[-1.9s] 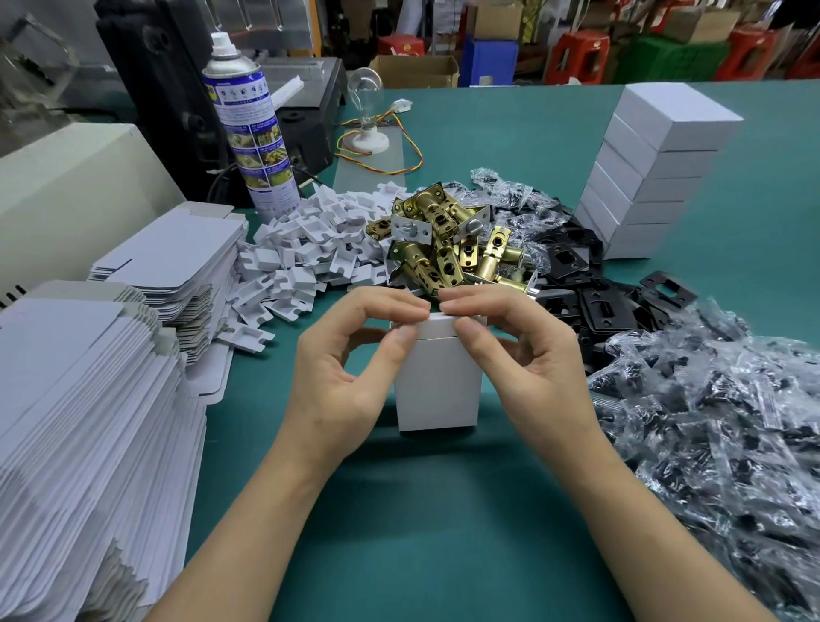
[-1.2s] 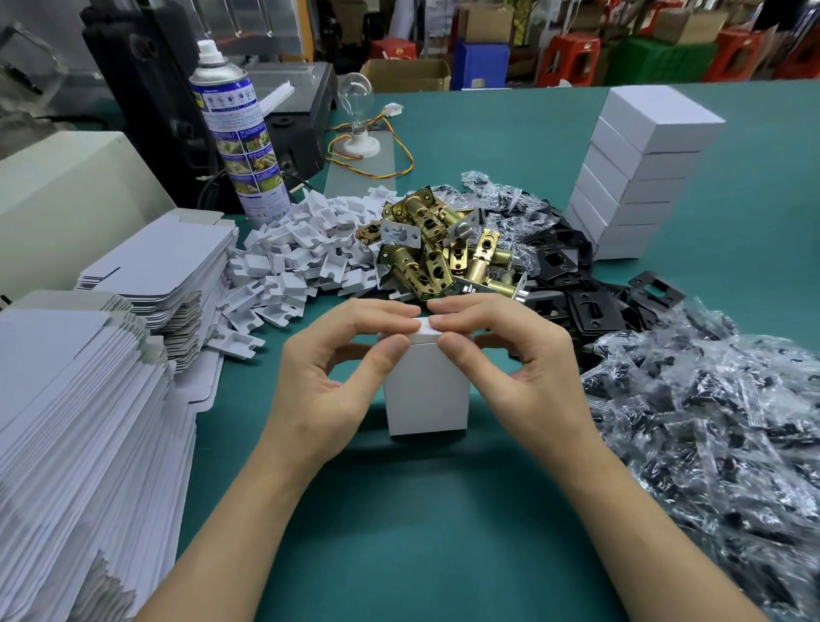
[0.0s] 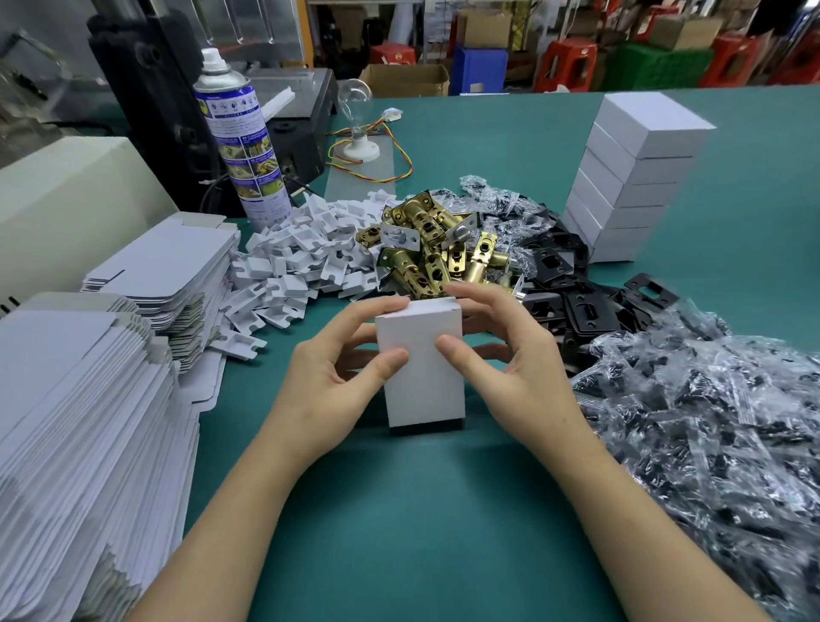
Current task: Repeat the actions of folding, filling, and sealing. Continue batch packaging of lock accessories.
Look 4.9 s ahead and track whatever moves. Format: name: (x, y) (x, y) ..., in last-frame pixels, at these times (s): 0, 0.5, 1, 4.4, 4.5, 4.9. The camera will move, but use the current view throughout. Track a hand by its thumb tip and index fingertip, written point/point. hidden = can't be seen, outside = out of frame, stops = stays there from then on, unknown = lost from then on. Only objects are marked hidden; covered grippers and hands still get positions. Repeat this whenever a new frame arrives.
white cardboard box: (422, 365) (396, 324) (399, 141) (359, 192) stops
white folding carton: (164, 255) (164, 255) (164, 255) hidden (259, 124) (429, 382)
left hand: (403, 349)/(401, 299) (359, 307)/(353, 294) (358, 308)/(381, 305) (372, 332)/(387, 332) (352, 320)/(364, 309) (379, 297)/(456, 327)
right hand: (442, 338)/(447, 292) (393, 383)/(432, 299) (405, 163)/(430, 112) unknown

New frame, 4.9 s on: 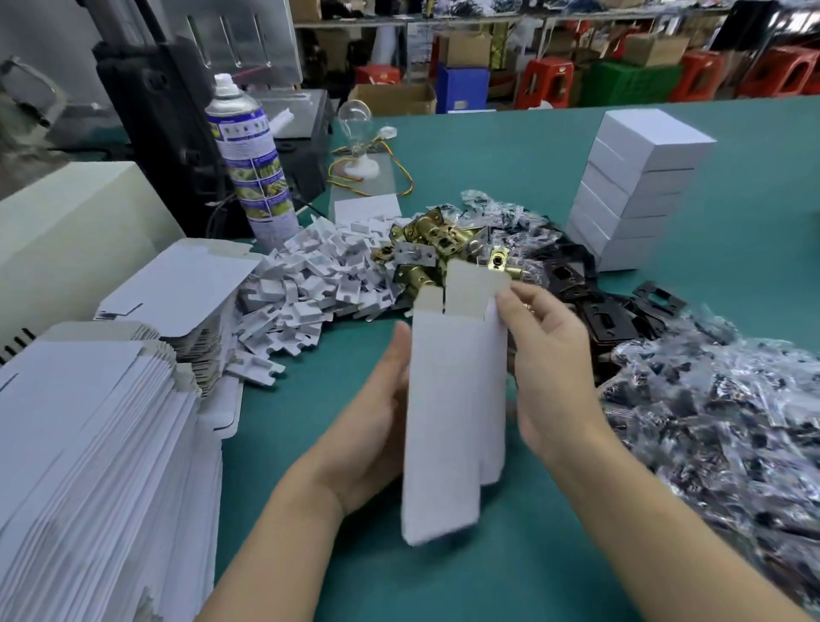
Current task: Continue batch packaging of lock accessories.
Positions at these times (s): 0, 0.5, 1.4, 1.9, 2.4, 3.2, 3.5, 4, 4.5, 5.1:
white folding carton: (455, 398) (430, 408) (430, 406) (450, 360) (437, 343) (457, 361) (462, 369) (453, 395) (450, 405) (458, 411)
left hand: (414, 316)/(487, 342) (451, 331)/(485, 345) (442, 337)/(455, 348) (434, 353)/(447, 336) (416, 342)/(414, 322) (433, 347)/(391, 265) (433, 350)/(428, 295) (433, 341)/(437, 312) (423, 336)/(434, 315) (422, 336)/(443, 326)
right hand: (502, 294)/(491, 294) (463, 324)/(457, 301) (451, 338)/(475, 315) (483, 324)/(472, 334) (471, 333)/(454, 337) (481, 317)/(478, 271) (480, 318)/(471, 282) (471, 323)/(455, 316) (468, 328)/(458, 344) (465, 331)/(454, 334)

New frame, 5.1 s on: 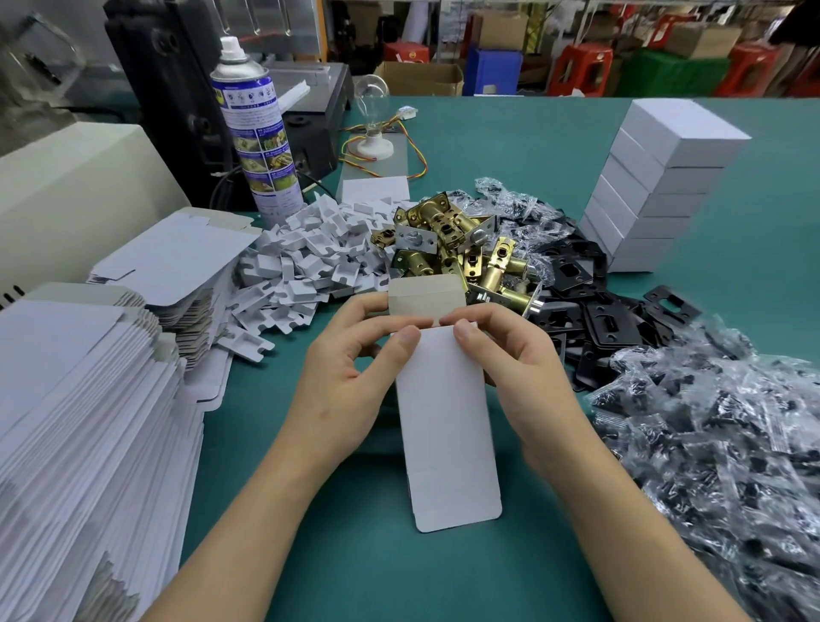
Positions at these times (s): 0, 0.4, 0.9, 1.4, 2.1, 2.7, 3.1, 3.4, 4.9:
white folding carton: (443, 404) (439, 412) (442, 423) (451, 436) (463, 454) (451, 345) (441, 345) (440, 347) (446, 365)
left hand: (408, 325)/(431, 316) (407, 331)/(421, 306) (407, 327)/(422, 329) (409, 338)/(431, 327) (421, 348)/(434, 349) (493, 406)/(427, 291) (447, 391)/(418, 291) (438, 394)/(421, 293) (444, 408)/(440, 357)
right hand: (455, 323)/(443, 325) (450, 326)/(465, 301) (445, 337)/(447, 329) (444, 335)/(441, 325) (445, 345)/(438, 341) (502, 306)/(506, 309) (487, 314)/(484, 290) (483, 318)/(471, 296) (496, 310)/(487, 317)

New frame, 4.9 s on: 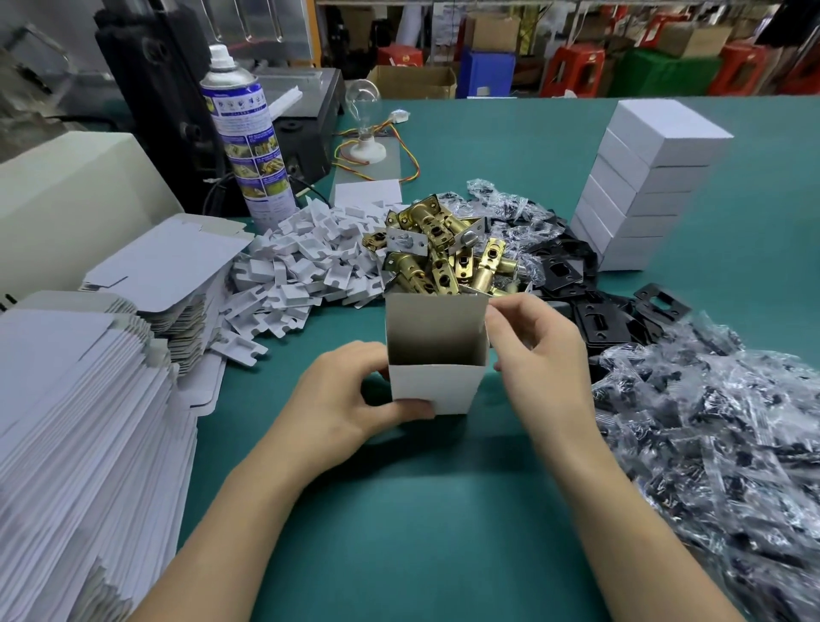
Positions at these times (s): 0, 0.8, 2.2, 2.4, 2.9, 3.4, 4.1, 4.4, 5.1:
white folding carton: (437, 365) (448, 399) (442, 379) (441, 382) (445, 387) (446, 390) (451, 389) (452, 392) (437, 362)
brass door latch: (411, 273) (411, 273) (459, 318) (456, 339) hidden hidden hidden hidden hidden
left hand: (435, 408)/(431, 357) (432, 451)/(427, 408) (433, 434)/(442, 374) (433, 435)/(444, 379) (431, 445)/(434, 399) (433, 447)/(434, 397) (426, 443)/(424, 404) (425, 443)/(424, 405) (433, 417)/(430, 360)
right hand: (485, 310)/(476, 317) (406, 299)/(447, 296) (477, 308)/(437, 281) (458, 335)/(427, 320) (518, 247)/(522, 246) (509, 296)/(499, 304) (365, 256)/(352, 263) (354, 259)/(336, 269) (442, 197)/(436, 161)

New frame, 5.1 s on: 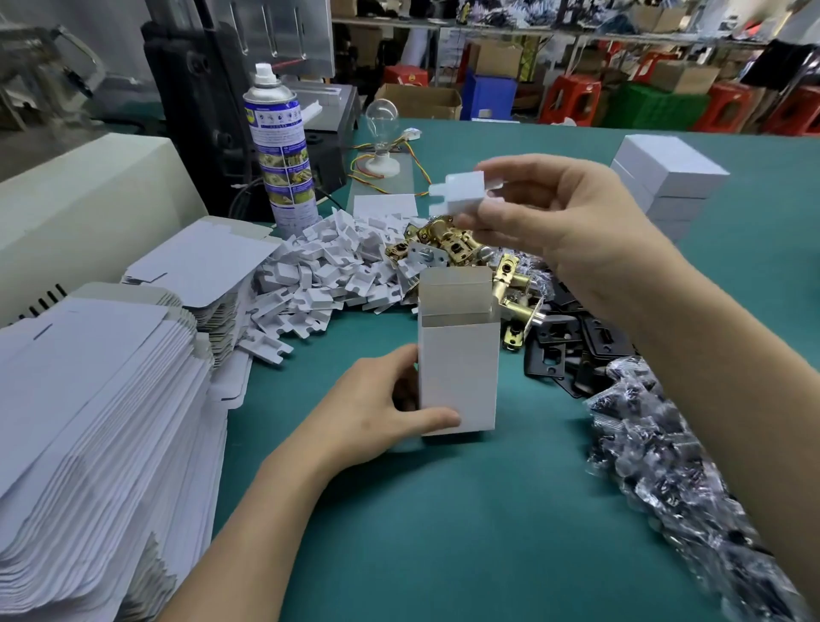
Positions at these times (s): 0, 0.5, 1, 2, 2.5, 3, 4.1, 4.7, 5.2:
white folding carton: (459, 365) (465, 379) (464, 376) (462, 373) (465, 378) (464, 377) (466, 387) (468, 390) (473, 401)
white plastic clip: (461, 194) (469, 316) (462, 324) hidden hidden hidden hidden hidden hidden
left hand: (454, 416)/(451, 364) (453, 429)/(455, 373) (455, 424)/(455, 369) (453, 430)/(454, 368) (455, 434)/(463, 377) (453, 432)/(464, 374) (450, 445)/(451, 402) (453, 444)/(452, 401) (450, 445)/(445, 406)
right hand: (483, 215)/(476, 183) (476, 295)/(495, 295) (438, 288)/(461, 282) (539, 231)/(540, 247) (542, 339)/(553, 325) (549, 328)/(559, 330) (500, 345)/(495, 339) (486, 367)/(495, 339) (528, 294)/(528, 279)

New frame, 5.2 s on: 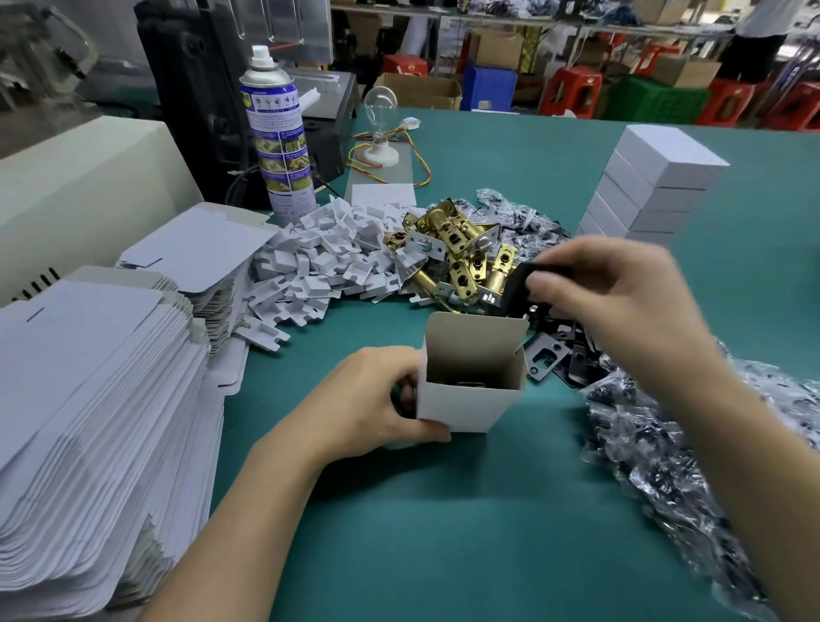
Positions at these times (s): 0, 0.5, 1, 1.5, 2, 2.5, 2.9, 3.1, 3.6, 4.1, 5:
white folding carton: (470, 389) (459, 364) (455, 367) (456, 363) (462, 367) (463, 368) (463, 368) (461, 370) (451, 373) (456, 358) (463, 365)
black strike plate: (528, 290) (469, 283) (427, 320) hidden hidden hidden hidden hidden hidden hidden hidden
small clear bag of screws: hidden hidden hidden hidden hidden (582, 378) (526, 279) (456, 303) hidden hidden hidden
left hand: (447, 432)/(442, 394) (451, 414)/(452, 362) (451, 411)/(448, 372) (450, 412)/(446, 375) (450, 425)/(461, 368) (454, 425)/(462, 371) (453, 424)/(461, 373) (452, 423)/(459, 373) (452, 418)/(443, 380) (447, 353)/(435, 278) (430, 321)/(436, 278)
right hand: (527, 282)/(526, 266) (474, 274)/(476, 266) (437, 316)/(438, 319) (449, 295)/(446, 298) (567, 363)/(579, 366) (565, 357)/(578, 361) (529, 232)/(533, 240) (455, 289)/(465, 288) (431, 311)/(426, 318) (493, 317)/(481, 306) (496, 305)/(480, 321)

